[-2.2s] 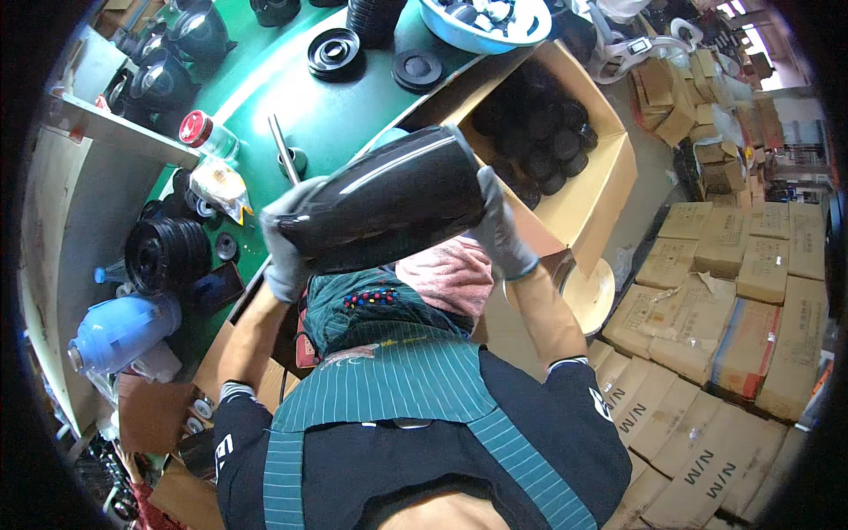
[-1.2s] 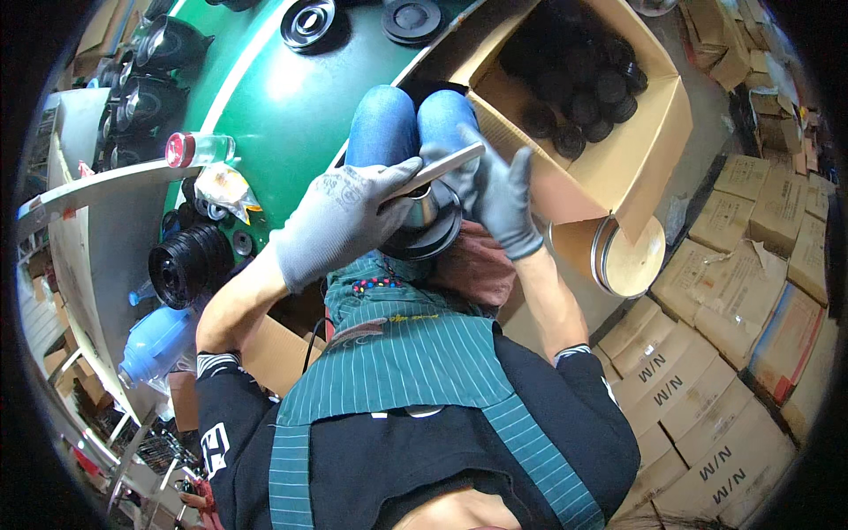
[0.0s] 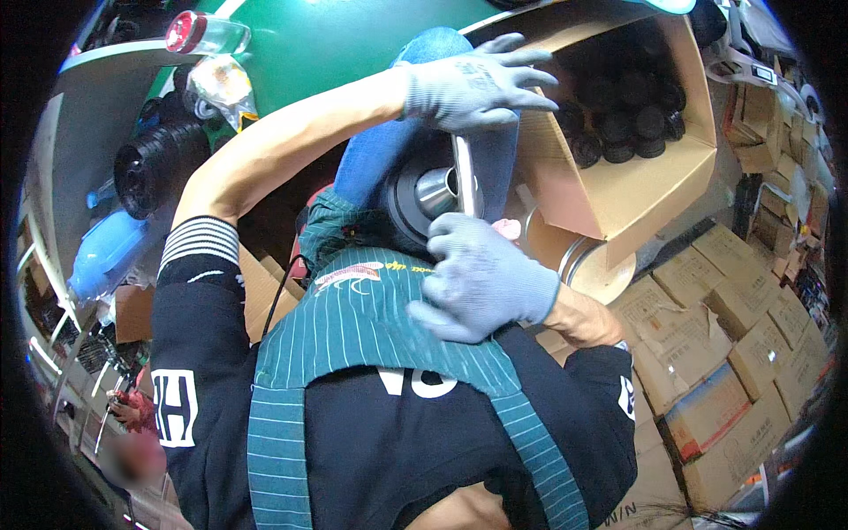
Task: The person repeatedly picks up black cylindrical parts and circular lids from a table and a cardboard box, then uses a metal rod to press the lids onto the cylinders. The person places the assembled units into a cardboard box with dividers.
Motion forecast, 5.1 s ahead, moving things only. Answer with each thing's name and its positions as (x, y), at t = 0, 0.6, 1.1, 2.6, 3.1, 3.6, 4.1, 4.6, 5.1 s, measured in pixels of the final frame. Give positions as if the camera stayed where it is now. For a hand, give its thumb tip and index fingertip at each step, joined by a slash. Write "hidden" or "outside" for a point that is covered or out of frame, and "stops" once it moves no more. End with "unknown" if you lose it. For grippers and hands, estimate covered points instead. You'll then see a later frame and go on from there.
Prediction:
metal T-handle wrench: (458, 183) (448, 177) (323, 45) (336, 34) stops
black thermos jug: (417, 215) (421, 212) (430, 207) outside outside stops
black thermos jug: hidden hidden hidden hidden outside (202, 11) (341, 130) (271, 80) (297, 75)
round black lid: (427, 199) (411, 198) (440, 181) hidden hidden hidden hidden hidden hidden
left hand: (511, 118)/(555, 106) (554, 96)/(529, 121) (296, 67)/(299, 83) unknown
right hand: (434, 308)/(453, 294) (428, 335)/(408, 268) (422, 234)/(466, 161) (246, 69)/(195, 7) (217, 240)/(136, 198) (321, 42)/outside (418, 185)/(445, 139) outside (347, 19)/outside

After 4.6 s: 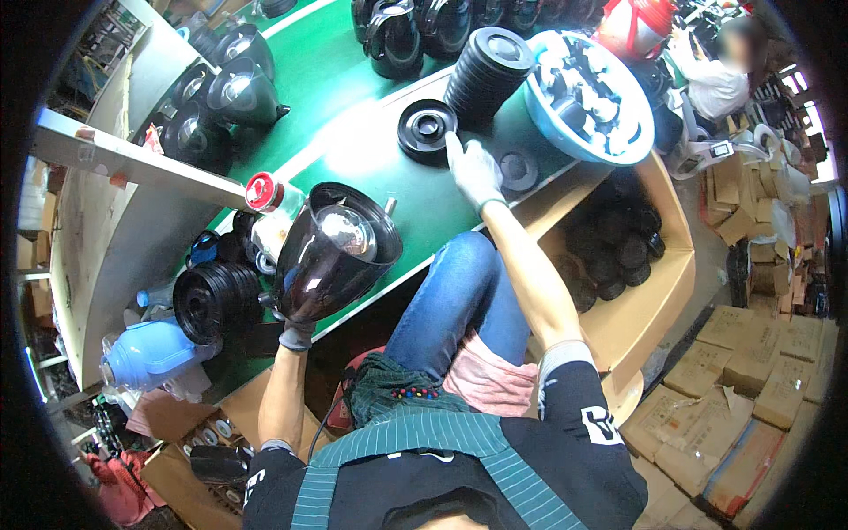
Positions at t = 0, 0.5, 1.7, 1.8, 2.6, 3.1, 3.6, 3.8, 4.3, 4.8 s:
metal T-handle wrench: (390, 208) (390, 208) (390, 208) (390, 208) (390, 208) (390, 208) (372, 226) (400, 208) (432, 266) (474, 338)
black thermos jug: (331, 254) (353, 255) (422, 341) (417, 344) (420, 341) (427, 330) (467, 370) (467, 373) (481, 366) (458, 382)
round black lid: (427, 127) (405, 195) (497, 321) (494, 336) (510, 349) (526, 365) (478, 351) (486, 354) (510, 360) (475, 373)
left hand: (318, 277)/(325, 260) (334, 277)/(342, 262) (371, 353)/(396, 348) (355, 330)/(373, 322) (366, 328)/(368, 305) (373, 317)/(375, 286) (381, 255)/(356, 223) (405, 246)/(402, 214) (519, 377)/(537, 315) (512, 283)/(533, 259)
right hand: (448, 140)/(464, 152) (413, 228)/(422, 184) (493, 289)/(464, 282) (496, 297)/(466, 311) (481, 369)/(493, 297) (531, 383)/(528, 294) (469, 373)/(475, 321) (536, 337)/(520, 282) (518, 271)/(500, 252) (479, 433)/(465, 425)

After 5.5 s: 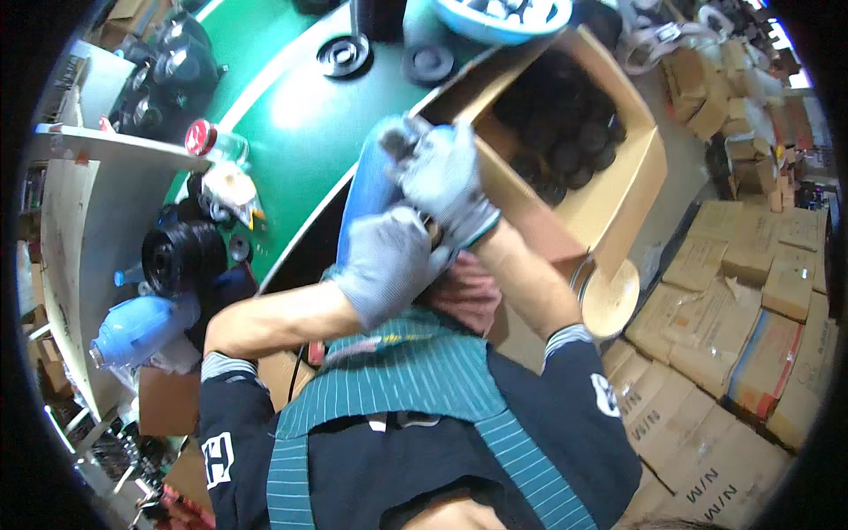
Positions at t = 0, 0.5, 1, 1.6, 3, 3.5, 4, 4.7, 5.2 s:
metal T-handle wrench: (427, 219) (423, 230) (428, 225) (276, 150) stops
black thermos jug: (411, 275) (414, 274) (416, 255) (403, 265) outside stops
black thermos jug: hidden hidden hidden hidden (205, 34) outside (307, 131) (332, 159) (318, 201)
left hand: (443, 248)/(413, 242) (428, 230)/(411, 237) (442, 192)/(445, 194) (283, 160)/(277, 158) outside/(201, 2) outside (267, 173)/(278, 148) (299, 188)/(302, 150) (286, 227)/(293, 213)
right hand: (461, 113)/(404, 118) (426, 214)/(434, 215) (444, 206)/(457, 232) (414, 288)/(423, 221) (413, 127)/(357, 146) (384, 112)/(345, 124) (356, 179)/(339, 139) (382, 133)/(389, 131) (349, 59)/(404, 36)

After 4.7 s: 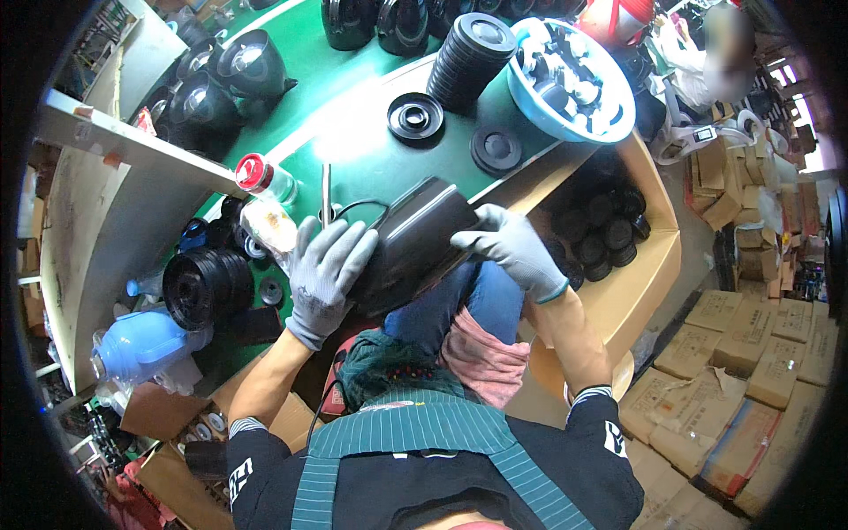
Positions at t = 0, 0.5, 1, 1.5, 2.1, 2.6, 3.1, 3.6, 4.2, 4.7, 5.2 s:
black thermos jug: (400, 249) (358, 264) (365, 260) (392, 279) (393, 309) (401, 311) (417, 325) (420, 338) (411, 315) (427, 323) (479, 319)
round black lid: (415, 117) (417, 118) (423, 210) (477, 273) (480, 303) (485, 308) (490, 315) (508, 376) (505, 325) (523, 350) (554, 305)
left hand: (359, 269)/(374, 237) (322, 285)/(329, 269) (350, 285)/(360, 269) (351, 287)/(364, 269) (341, 298)/(341, 262) (347, 293)/(349, 264) (363, 318)/(377, 297) (381, 313)/(385, 277) (363, 297)/(367, 255) (368, 300)/(376, 268) (438, 327)/(443, 292)
right hand: (455, 234)/(457, 228) (412, 119)/(470, 107) (420, 251)/(438, 201) (466, 331)/(475, 276) (493, 288)/(462, 277) (499, 282)/(477, 257) (490, 271)/(470, 242) (478, 391)/(493, 295) (519, 332)/(509, 266) (522, 393)/(526, 268) (560, 298)/(543, 270)

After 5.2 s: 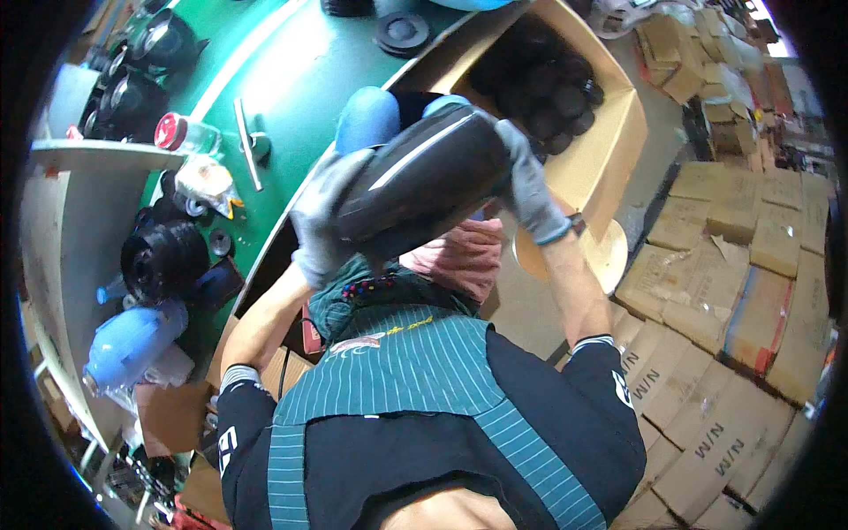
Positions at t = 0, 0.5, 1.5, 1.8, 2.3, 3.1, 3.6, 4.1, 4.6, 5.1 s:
metal T-handle wrench: (250, 144) (253, 133) (421, 167) (441, 157) (407, 177) (408, 166) (398, 182) (449, 213) (414, 205) (439, 151)
black thermos jug: (417, 182) (407, 228) (416, 223) (432, 228) (404, 225) (387, 207) (385, 234) (447, 246) (419, 243) (410, 229)
round black lid: (496, 146) (405, 193) (418, 206) (442, 213) (405, 208) (389, 194) (382, 206) (442, 222) (408, 225) (408, 204)
left hand: (373, 200)/(365, 156) (259, 144)/(244, 127) (431, 222)/(408, 147) (454, 238)/(442, 164) (372, 127)/(395, 111) (443, 100)/(448, 74) (614, 392)/(651, 332) (426, 228)/(433, 209) (394, 242)/(395, 205) (412, 246)/(415, 206)
right hand: (504, 142)/(479, 121) (429, 171)/(423, 131) (410, 112)/(378, 114) (420, 113)/(386, 113) (482, 223)/(466, 240) (416, 266)/(390, 253) (453, 116)/(397, 196) (428, 96)/(352, 129) (371, 164)/(360, 114) (422, 154)/(444, 109)

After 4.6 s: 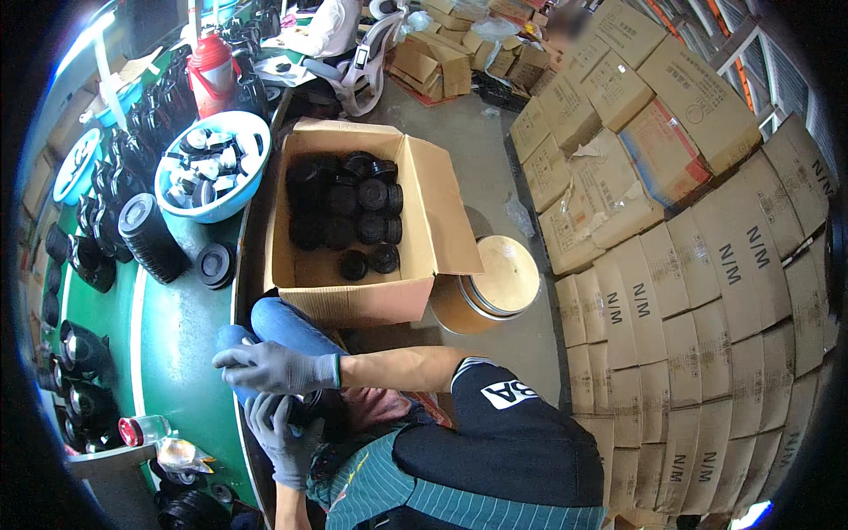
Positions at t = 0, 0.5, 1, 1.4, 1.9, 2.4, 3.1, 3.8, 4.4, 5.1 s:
metal T-handle wrench: (292, 395) (281, 345) (236, 306) (178, 321) (195, 323) (195, 323) (195, 323) (273, 356) (262, 370) (270, 385)
black thermos jug: (322, 413) (312, 408) (304, 402) (304, 405) (306, 409) (316, 418) (304, 416) (293, 396) (276, 409) (297, 405)
round black lid: (305, 408) (296, 393) (295, 386) (294, 387) (292, 390) (288, 385) (288, 396) (286, 384) (270, 401) (288, 395)
left hand: (316, 422)/(287, 401) (328, 415)/(296, 394) (336, 401)/(307, 381) (332, 412)/(299, 380) (324, 423)/(281, 387) (279, 377)/(280, 369) (202, 329)/(173, 304) (276, 375)/(261, 357) (344, 363)/(292, 316) (230, 368)/(228, 355)
right hand: (244, 393)/(215, 366) (273, 356)/(262, 313) (247, 332)/(225, 307) (198, 324)/(180, 329) (274, 364)/(260, 358) (273, 364)/(288, 368) (309, 395)/(297, 367) (302, 281)/(274, 296) (225, 341)/(215, 365) (277, 321)/(262, 336)

